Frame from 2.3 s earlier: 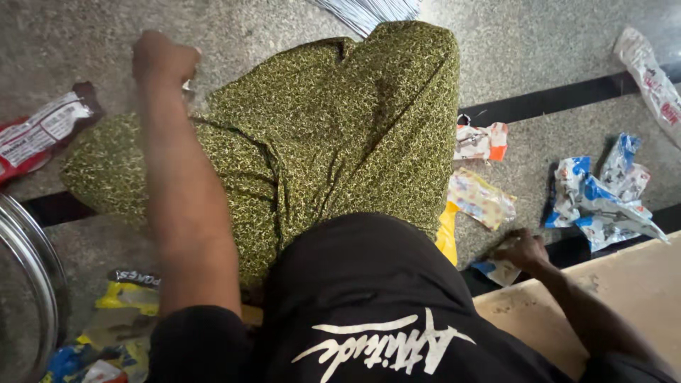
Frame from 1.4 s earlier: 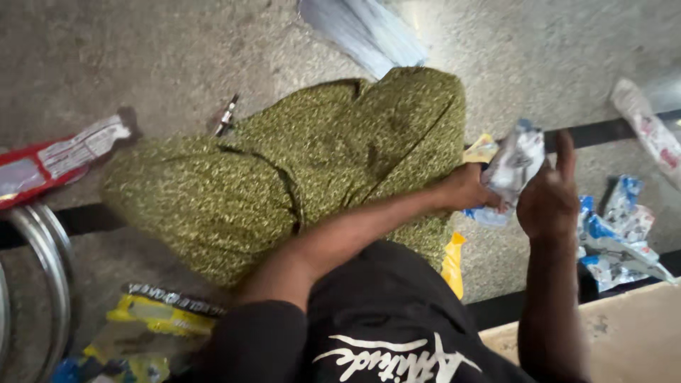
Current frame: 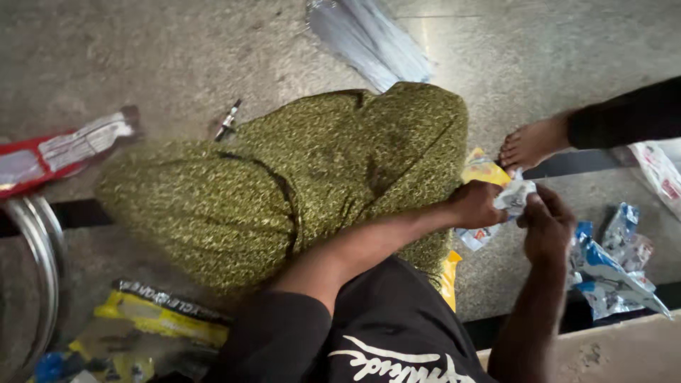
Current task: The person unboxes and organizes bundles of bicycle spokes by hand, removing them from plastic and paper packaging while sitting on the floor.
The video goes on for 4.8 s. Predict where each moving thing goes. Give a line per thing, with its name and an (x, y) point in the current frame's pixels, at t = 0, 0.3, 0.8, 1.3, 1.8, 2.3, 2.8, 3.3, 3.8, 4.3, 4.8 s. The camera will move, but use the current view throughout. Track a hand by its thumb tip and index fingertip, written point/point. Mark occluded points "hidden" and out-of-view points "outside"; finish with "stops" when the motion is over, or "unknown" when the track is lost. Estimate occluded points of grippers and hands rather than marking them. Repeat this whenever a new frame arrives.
white and blue plastic hub packet: (504, 204) (521, 222) (423, 232) stops
shiny steel wheel hub: hidden (582, 215) (353, 118) (314, 124) (314, 121) (312, 126) (314, 115) (295, 118) stops
blue, white and orange hub packet: (579, 253) (579, 253) (579, 253) (579, 253) (551, 249) (540, 262) (535, 217) (292, 144) (322, 137) (328, 148) (321, 148)
left hand: (510, 219)/(506, 197) (513, 249)/(507, 215) (422, 262)/(436, 248) (294, 127)/(298, 111) (297, 122)/(299, 115) (298, 120)/(295, 109) (332, 113)/(325, 102) (351, 151)/(356, 133) (341, 155)/(335, 140) (353, 158)/(344, 148) (353, 157)/(346, 139)
right hand: (534, 196)/(529, 196) (593, 211)/(585, 213) (385, 115)/(380, 116) (462, 148)/(464, 142) (533, 233)/(570, 234) (533, 238)/(570, 245) (553, 209)/(571, 204) (368, 115)/(369, 100) (352, 116)/(352, 128) (346, 120)/(354, 133) (355, 149)/(351, 131)

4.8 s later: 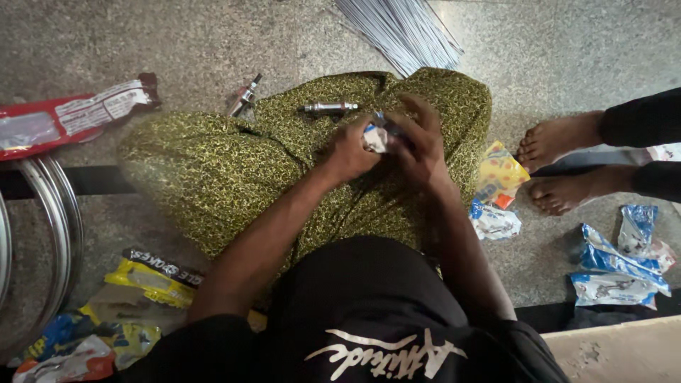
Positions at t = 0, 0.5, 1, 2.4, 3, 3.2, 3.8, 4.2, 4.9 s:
blue, white and orange hub packet: (378, 135) (420, 132) (545, 201) (471, 274) stops
steel flanged wheel hub: hidden hidden hidden (265, 9) (269, 11) (267, 10) (273, 12) (279, 21) (288, 27)
handful of steel spokes: hidden hidden hidden (412, 9) outside outside outside (591, 88) (427, 150)
left hand: (386, 147)/(380, 129) (429, 155)/(421, 124) (506, 227)/(506, 226) outside outside outside/(273, 3) (285, 5)/(280, 10) (295, 10)/(288, 15) (304, 16)/(293, 21)
right hand: (394, 139)/(391, 120) (455, 114)/(447, 107) (550, 117)/(530, 118) (416, 11)/(418, 10) outside outside outside (587, 85)/(586, 80) (420, 158)/(415, 144)

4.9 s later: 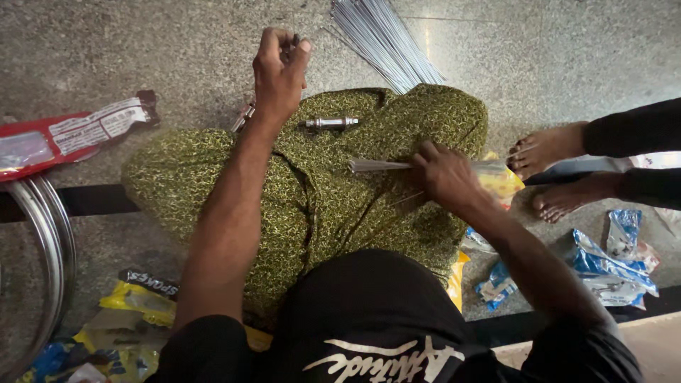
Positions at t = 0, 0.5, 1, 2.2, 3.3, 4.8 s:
steel flanged wheel hub: (293, 53) (295, 67) (292, 65) outside outside outside
handful of steel spokes: (426, 166) (420, 182) (432, 179) (399, 184) outside outside
left hand: (308, 43)/(297, 48) (288, 30)/(302, 40) (272, 26)/(292, 39) outside outside outside
right hand: (419, 174)/(414, 160) (416, 191)/(409, 173) (422, 183)/(422, 179) (383, 209)/(382, 217) outside outside

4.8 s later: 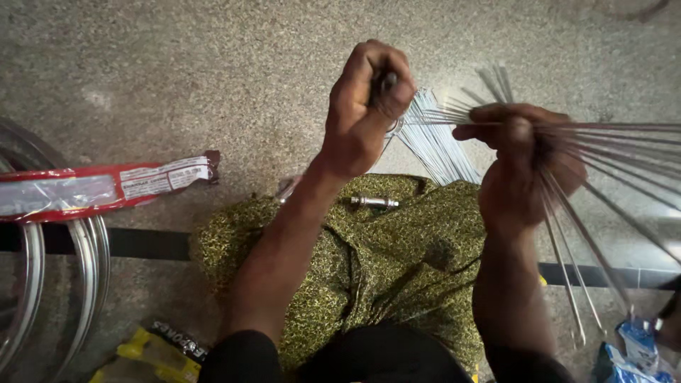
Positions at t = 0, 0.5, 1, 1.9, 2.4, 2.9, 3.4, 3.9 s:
steel flanged wheel hub: (387, 90) (394, 103) (398, 109) (410, 106) (410, 107) (407, 103) (403, 109) (393, 104)
handful of steel spokes: (543, 144) (546, 165) (525, 158) (515, 160) (445, 172) (518, 162) (480, 162) (527, 154)
left hand: (409, 86)/(401, 81) (429, 105)/(410, 99) (433, 115)/(416, 103) (436, 116)/(437, 97) (434, 112)/(437, 97) (432, 113)/(431, 95) (411, 93)/(424, 81) (421, 105)/(406, 97)
right hand: (516, 127)/(494, 117) (542, 154)/(528, 131) (487, 138)/(469, 130) (498, 150)/(480, 128) (444, 137)/(438, 141) (505, 149)/(481, 131) (461, 128)/(449, 129) (520, 142)/(494, 127)

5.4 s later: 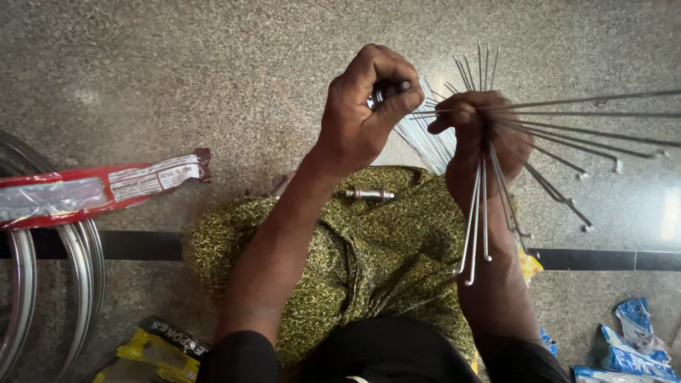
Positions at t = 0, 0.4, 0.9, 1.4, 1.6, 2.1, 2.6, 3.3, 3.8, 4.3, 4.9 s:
steel flanged wheel hub: (387, 94) (390, 95) (389, 87) (391, 88) (391, 90) (389, 80) (391, 85) (386, 86) stops
handful of steel spokes: (490, 122) (488, 119) (518, 118) (500, 120) (492, 116) (511, 121) (501, 117) (501, 117) (504, 130) (496, 132) (466, 136)
left hand: (421, 95)/(408, 86) (422, 98)/(409, 89) (423, 91)/(421, 80) (425, 93)/(422, 80) (424, 96)/(422, 83) (410, 82)/(413, 71) (418, 90)/(423, 80) (392, 71)/(406, 58) (413, 84)/(417, 68) (417, 86)/(418, 71) (416, 87)/(411, 74)
right hand: (467, 106)/(451, 107) (453, 97)/(442, 102) (503, 99)/(483, 94) (485, 102)/(465, 95) (465, 96)/(447, 96) (493, 110)/(471, 101) (482, 102)/(459, 98) (481, 101)/(466, 96) (487, 112)/(470, 110) (476, 113)/(458, 114) (438, 106)/(433, 107)

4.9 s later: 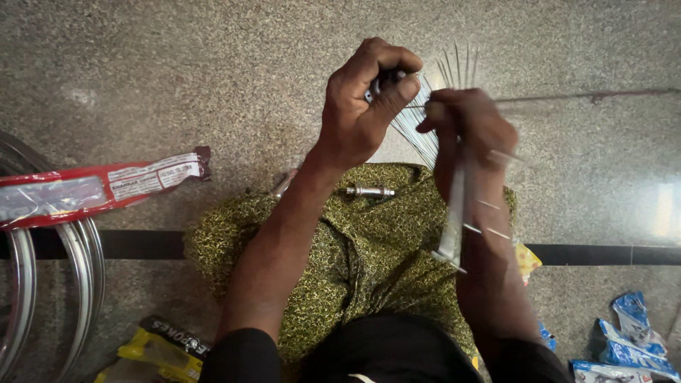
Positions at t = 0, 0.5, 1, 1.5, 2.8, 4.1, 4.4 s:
steel flanged wheel hub: (384, 84) (380, 83) (382, 87) (382, 86) (386, 95) stops
handful of steel spokes: (465, 133) (517, 133) (509, 125) (506, 121) (551, 158) (582, 95) (561, 82)
left hand: (415, 84)/(409, 70) (409, 84)/(394, 76) (413, 89)/(400, 83) (415, 88)/(402, 81) (418, 95)/(412, 87) (420, 104)/(418, 95) (422, 104)/(420, 94)
right hand: (436, 103)/(431, 104) (501, 119)/(476, 103) (493, 113)/(470, 101) (487, 108)/(467, 100) (538, 146)/(514, 129) (564, 70)/(536, 69) (542, 63)/(512, 71)

